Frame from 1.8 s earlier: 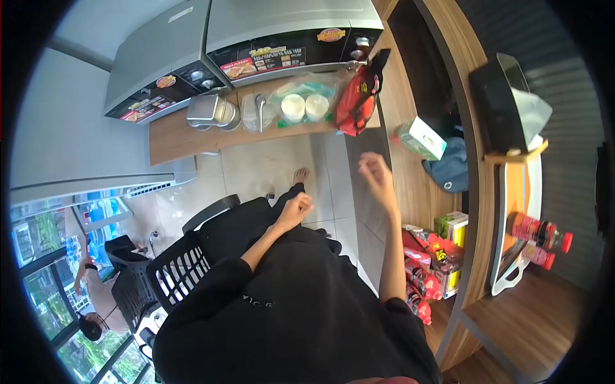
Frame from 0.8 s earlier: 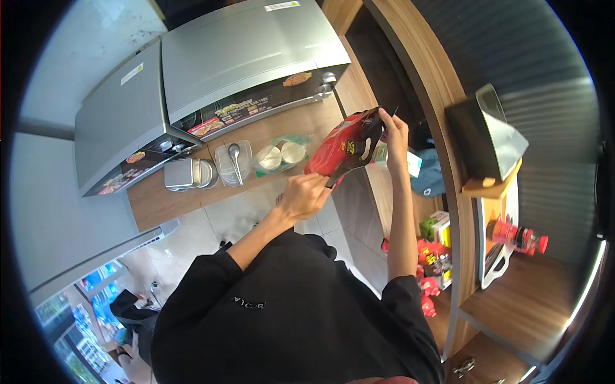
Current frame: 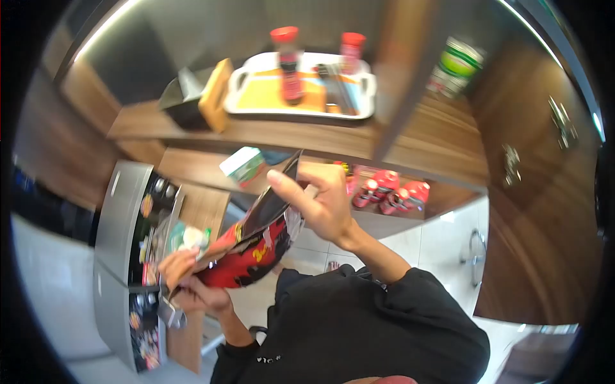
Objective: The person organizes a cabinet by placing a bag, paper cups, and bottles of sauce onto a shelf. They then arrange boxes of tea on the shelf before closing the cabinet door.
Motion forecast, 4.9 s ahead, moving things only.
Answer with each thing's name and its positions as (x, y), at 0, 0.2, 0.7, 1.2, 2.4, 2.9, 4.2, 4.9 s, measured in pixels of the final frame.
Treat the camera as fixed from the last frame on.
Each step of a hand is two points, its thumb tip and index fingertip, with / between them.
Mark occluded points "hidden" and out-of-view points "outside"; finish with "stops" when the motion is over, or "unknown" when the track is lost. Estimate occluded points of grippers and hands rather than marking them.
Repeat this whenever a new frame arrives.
red and black coffee bag: (248, 245) (329, 244) (487, 139) (458, 121) (405, 67) (408, 72) hidden hidden
left hand: (180, 276)/(191, 262) (255, 268)/(270, 253) (500, 114)/(492, 110) (466, 159)/(461, 130) (422, 114)/(418, 103) (423, 120)/(417, 108) (384, 210)/(388, 190) (224, 293)/(219, 295)
right hand: (272, 178)/(303, 197) (416, 180)/(420, 208) (546, 91)/(536, 94) (484, 130)/(473, 140) (430, 88)/(425, 90) (428, 94)/(427, 93) (336, 234)/(326, 232) (212, 237)/(198, 228)

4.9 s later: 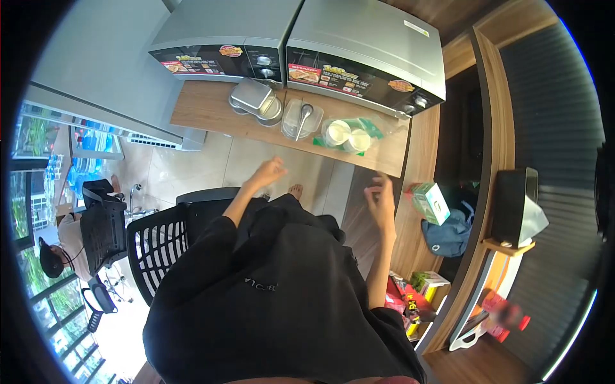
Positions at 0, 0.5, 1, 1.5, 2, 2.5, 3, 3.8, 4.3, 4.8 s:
open clear bag of paper cups: (350, 134) (354, 140) (366, 189) (372, 256) (358, 362) outside outside outside stops
left hand: (287, 173)/(282, 163) (340, 138)/(340, 132) (347, 176)/(352, 175) (378, 262)/(377, 260) (366, 362)/(366, 363) outside outside (426, 380)/(436, 377) outside (355, 318)/(369, 307)
right hand: (368, 190)/(380, 173) (378, 147)/(382, 146) (389, 205)/(391, 209) (360, 279)/(379, 274) (333, 341)/(349, 340) outside outside (425, 382)/outside outside (389, 337)/(399, 340)

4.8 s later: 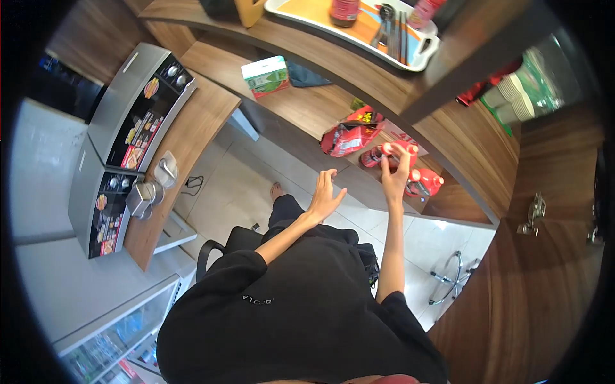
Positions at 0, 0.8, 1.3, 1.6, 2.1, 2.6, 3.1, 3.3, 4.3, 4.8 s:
red and black coffee bag: (352, 132) (345, 134) (325, 138) (323, 147) (388, 198) (525, 158) (522, 137) (526, 118) (522, 116) (512, 131)
left hand: (345, 191)/(336, 170) (337, 143)/(330, 121) (304, 136)/(306, 133) (297, 148)/(309, 142) (360, 184)/(345, 177) (544, 144)/(543, 130) (510, 158)/(513, 123) (505, 130)/(509, 96) (478, 143)/(493, 122) (478, 161)/(467, 140)
right hand: (385, 158)/(394, 145) (368, 120)/(365, 120) (347, 114)/(349, 116) (367, 133)/(356, 130) (443, 231)/(457, 230) (476, 198)/(515, 192) (465, 170)/(479, 163) (462, 140)/(477, 133) (527, 152)/(530, 154) (527, 167)/(522, 154)

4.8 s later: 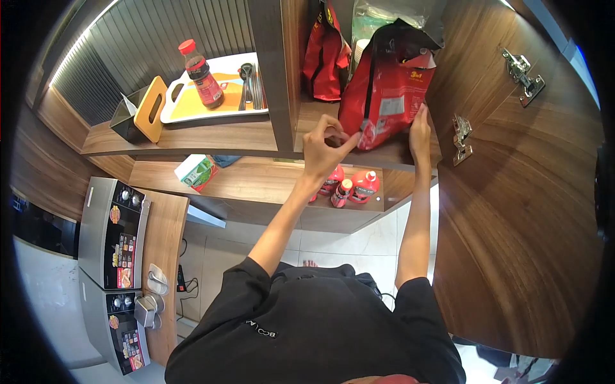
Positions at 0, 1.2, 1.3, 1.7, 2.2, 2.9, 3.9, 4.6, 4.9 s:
open clear bag of paper cups: (373, 24) (404, 59) (410, 67) (438, 96) stops
red and black coffee bag: (389, 88) (364, 96) (365, 96) (365, 94) (358, 102) (358, 97) (360, 98) (378, 85) (380, 66)
green-labelled pack of paper cups: hidden hidden hidden (403, 40) (403, 40) (396, 33) (415, 39) (477, 71) (472, 92)
left hand: (360, 139)/(339, 130) (368, 157)/(333, 107) (369, 157)/(333, 106) (367, 156)/(331, 107) (362, 155)/(324, 117) (353, 158)/(319, 117) (354, 159)/(322, 119) (375, 133)/(346, 95) (387, 107)/(354, 81)
right hand: (422, 105)/(416, 98) (379, 88)/(405, 83) (386, 94)/(414, 91) (411, 131)/(447, 132) (400, 95)/(393, 85) (376, 51)/(411, 54) (396, 52)/(430, 52) (444, 63)/(481, 79) (453, 103)/(496, 107)

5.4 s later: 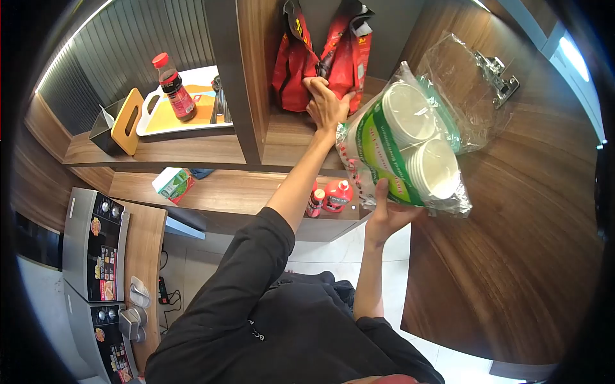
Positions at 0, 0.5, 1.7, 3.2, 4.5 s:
red and black coffee bag: (346, 58) (349, 56) (340, 78) stops
green-labelled pack of paper cups: (404, 149) (395, 116) (391, 113) (411, 91) (411, 91)
dark sauce bottle with red cap: (286, 203) (286, 203) (286, 203) (286, 203) (313, 216)
left hand: (353, 93)/(327, 83) (356, 92)/(343, 99) (371, 109)/(366, 106) (313, 233)/(307, 216) (325, 236)/(311, 202)
right hand: (381, 180)/(423, 172) (369, 136)/(430, 148) (364, 141)/(398, 129) (326, 206)/(333, 196) (325, 220)/(343, 198)

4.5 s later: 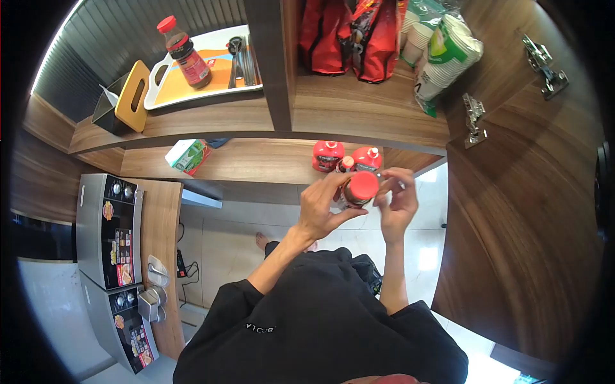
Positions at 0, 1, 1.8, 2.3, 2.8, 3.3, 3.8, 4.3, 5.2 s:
dark sauce bottle with red cap: (356, 191) (419, 83) (425, 48) stops
dark sauce bottle with red cap: (344, 166) (344, 166) (344, 166) (344, 166) (340, 173) (366, 198) (411, 98) (413, 78) (418, 51)
left hand: (364, 212)/(352, 175) (421, 99)/(402, 63) (393, 112)/(384, 89) (348, 190)/(340, 168) (333, 215)/(324, 201) (365, 220)/(355, 192) (408, 138)/(389, 104) (410, 112)/(391, 89) (406, 88)/(395, 78)
right hand: (368, 195)/(387, 171) (389, 129)/(402, 114) (385, 90)/(397, 76) (370, 177)/(379, 169) (340, 168)/(350, 162) (366, 194)/(379, 182) (401, 157)/(415, 134) (401, 128)/(416, 111) (404, 117)/(406, 111)

